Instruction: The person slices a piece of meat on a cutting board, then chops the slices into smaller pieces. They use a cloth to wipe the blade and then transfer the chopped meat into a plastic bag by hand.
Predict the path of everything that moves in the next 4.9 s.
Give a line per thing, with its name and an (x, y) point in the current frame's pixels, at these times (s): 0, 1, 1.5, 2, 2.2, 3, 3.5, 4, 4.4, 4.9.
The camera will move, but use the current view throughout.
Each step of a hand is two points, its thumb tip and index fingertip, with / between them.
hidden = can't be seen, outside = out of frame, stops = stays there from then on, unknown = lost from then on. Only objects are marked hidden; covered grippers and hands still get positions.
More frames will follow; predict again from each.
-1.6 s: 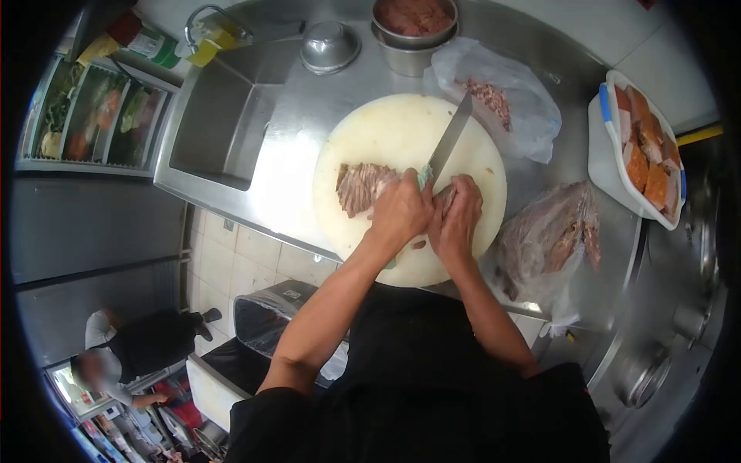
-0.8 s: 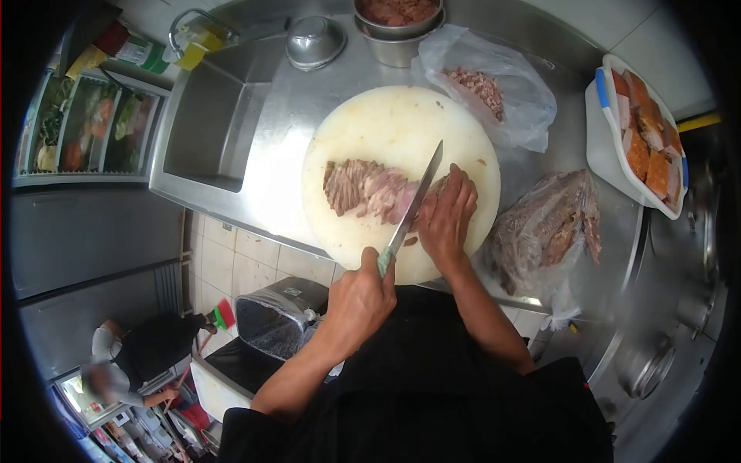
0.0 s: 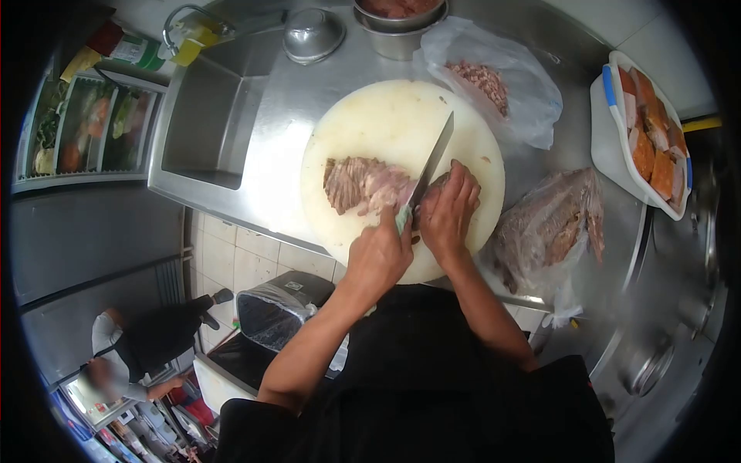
steel cleaver: (430, 168) (425, 168) (388, 250) (413, 220) (408, 235) (419, 200) (429, 127) (430, 193) (439, 168) (444, 152)
light green cloth: (403, 219) (398, 223) (359, 303) (384, 283) (375, 302) (395, 257) (405, 185) (399, 257) (413, 225) (423, 203)
left hand: (407, 221)/(391, 223) (404, 225)/(386, 223) (364, 301)/(350, 301) (389, 281)/(373, 282) (381, 300)/(363, 301) (401, 256)/(385, 247) (416, 182)/(401, 185) (405, 258)/(390, 259) (417, 229)/(400, 226) (429, 203)/(408, 191)
right hand: (429, 189)/(456, 159) (439, 188)/(457, 162) stops

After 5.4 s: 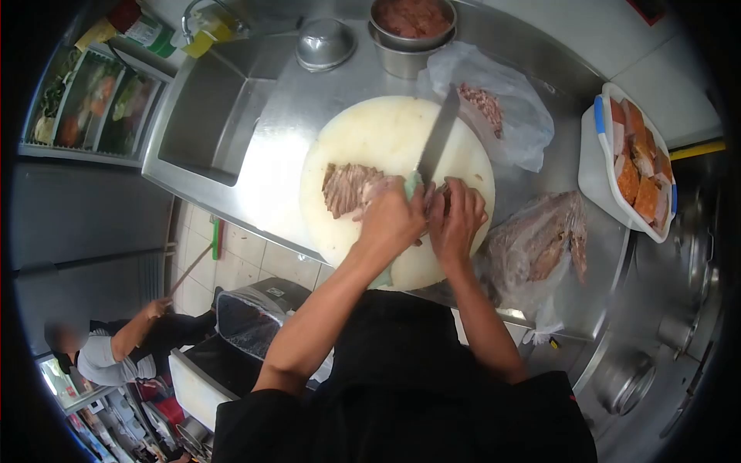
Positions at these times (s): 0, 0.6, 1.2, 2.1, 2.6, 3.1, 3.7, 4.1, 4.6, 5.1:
steel cleaver: (437, 137) (418, 191) (426, 187) (435, 195) (440, 178) (453, 138) (441, 180) (421, 216) (428, 205) (455, 153)
light green cloth: (412, 185) (391, 244) (394, 246) (403, 247) (411, 228) (430, 179) (408, 238) (388, 272) (397, 256) (428, 201)
piece of cooked meat: (373, 190) (385, 200) (386, 199) (390, 200) (386, 198) (372, 195) (387, 198) (388, 199) (387, 201) (381, 196)
left hand: (421, 186)/(404, 184) (396, 243)/(381, 247) (398, 246)/(382, 250) (405, 252)/(390, 250) (415, 232)/(399, 226) (433, 184)/(419, 184) (413, 239)/(398, 237) (392, 272)/(377, 273) (404, 257)/(390, 251) (436, 200)/(421, 197)
right hand: (440, 195)/(450, 176) (438, 222)/(440, 191) (438, 219)/(437, 194) (441, 215)/(440, 193) (445, 211)/(441, 195) (445, 215)/(442, 199) (446, 212)/(446, 190) (444, 213)/(444, 192) stops

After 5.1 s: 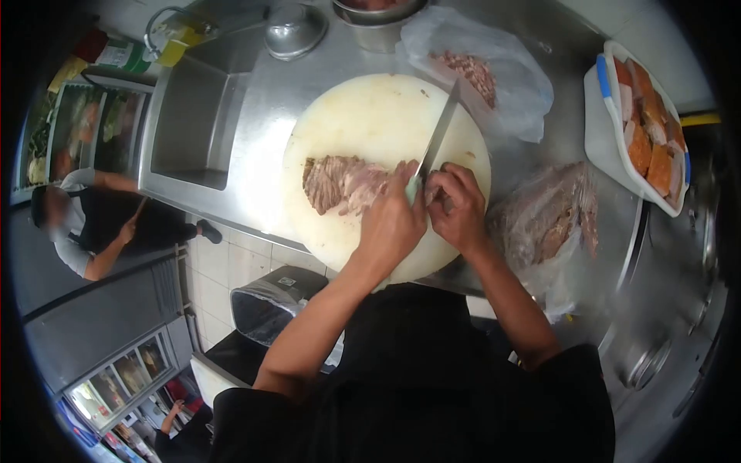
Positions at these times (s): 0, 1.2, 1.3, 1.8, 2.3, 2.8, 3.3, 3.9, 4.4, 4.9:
steel cleaver: (439, 132) (409, 209) (415, 200) (437, 157) (443, 128) (419, 136) (427, 187) (417, 202) (429, 176) (440, 161)
light green cloth: (413, 189) (378, 274) (382, 264) (407, 213) (417, 179) (390, 205) (396, 249) (387, 268) (402, 235) (415, 218)
left hand: (422, 187)/(406, 184) (384, 268)/(367, 271) (387, 265)/(369, 265) (411, 218)/(394, 213) (422, 177)/(405, 176) (400, 208)/(382, 200) (399, 251)/(382, 252) (393, 268)/(376, 262) (405, 239)/(389, 238) (419, 223)/(401, 219)

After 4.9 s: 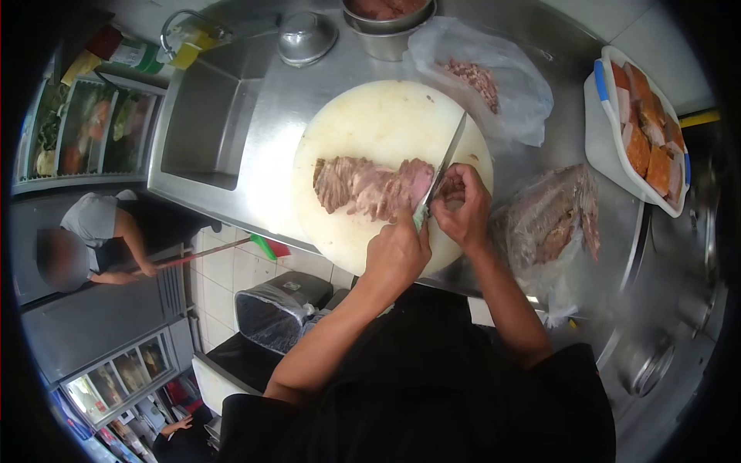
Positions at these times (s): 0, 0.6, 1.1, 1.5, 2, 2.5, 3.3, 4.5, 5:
steel cleaver: (445, 162) (446, 120) (427, 166) (416, 190) (418, 180) (417, 181) (442, 163) (429, 195) (435, 185)
light green cloth: (420, 216) (423, 162) (397, 229) (380, 248) (383, 234) (383, 236) (415, 213) (392, 253) (398, 240)
left hand: (424, 221)/(407, 217) (427, 161)/(412, 163) (401, 226)/(387, 222) (387, 247)/(371, 246) (391, 234)/(378, 226) (390, 236)/(382, 230) (418, 211)/(408, 201) (399, 252)/(383, 251) (400, 244)/(390, 239)
right hand: (436, 194)/(445, 170) (439, 194)/(446, 174) (440, 186)/(446, 170) (441, 184)/(445, 170) (438, 183)/(443, 171) (442, 188)/(445, 176) (446, 194)/(452, 179) (445, 190)/(448, 184) (446, 192)/(450, 185)

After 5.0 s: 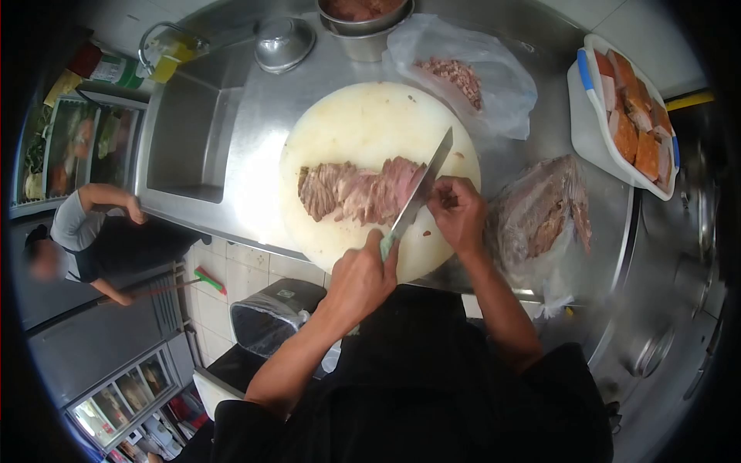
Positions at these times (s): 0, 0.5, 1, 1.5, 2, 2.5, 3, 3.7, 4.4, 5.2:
steel cleaver: (421, 186) (432, 166) (446, 133) (266, 207) (261, 251) (247, 274) (235, 292) (241, 283) (248, 271) (254, 255)
light green cloth: (388, 244) (403, 218) (422, 179) (268, 276) (270, 307) (258, 322) (250, 337) (258, 335) (268, 331) (268, 306)
piece of cooked meat: (365, 193) (363, 191) (356, 190) (361, 195) (356, 187) (368, 189) (368, 189) (368, 189) (368, 189) (369, 210)
left hand: (390, 248)/(379, 244) (406, 219)/(391, 213) (425, 181)/(411, 159) (266, 263)/(277, 269) (265, 296)/(276, 304) (252, 312)/(263, 314) (244, 327)/(251, 320) (253, 315)/(259, 310) (259, 316)/(269, 317) (261, 301)/(267, 303)
right hand: (433, 192)/(436, 185) (433, 187)/(435, 178) (432, 186)/(433, 180) (376, 209)/(388, 149) (359, 214)/(374, 161) (236, 169)/(259, 145) (78, 322)/(66, 289) (312, 432)/(276, 417) (165, 194)/(166, 171) (315, 210)/(311, 191)

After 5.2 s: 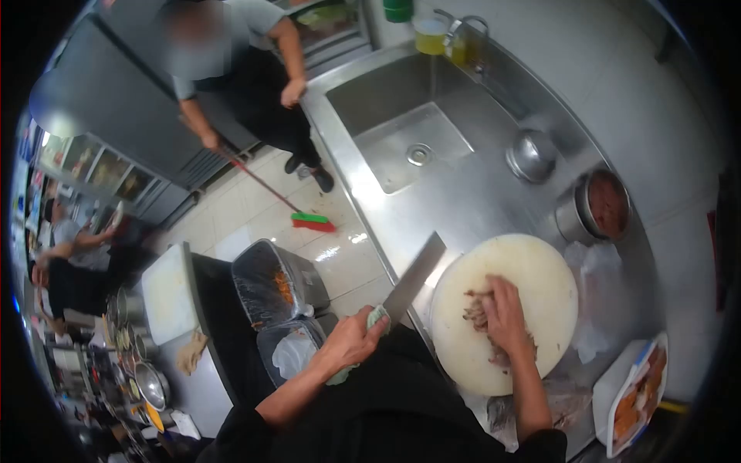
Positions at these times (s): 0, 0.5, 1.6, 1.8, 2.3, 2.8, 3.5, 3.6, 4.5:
steel cleaver: (412, 279) (419, 276) (484, 284) (520, 260) (515, 266) (498, 280) (531, 259) (524, 268) (529, 257)
light green cloth: (377, 321) (382, 317) (445, 305) (485, 279) (480, 286) (459, 305) (498, 278) (489, 286) (497, 269)
piece of cooked meat: (491, 326) (493, 322) (504, 328) (507, 331) (509, 331) (508, 334) (508, 334) (507, 334) (494, 324)
left hand: (384, 315)/(372, 314) (393, 310)/(382, 318) (449, 308)/(436, 301) (492, 282)/(476, 277) (489, 290)/(474, 288) (467, 307)/(453, 304) (498, 288)/(482, 283) (495, 291)/(477, 288) (506, 275)/(486, 274)
right hand: (478, 299)/(485, 285) (486, 283)/(484, 285) (495, 301)/(495, 288) (493, 302)/(491, 292) (490, 303)/(490, 291) (490, 299)/(493, 296) (494, 300)/(496, 295) (496, 303)/(498, 296) (519, 314)/(519, 307)

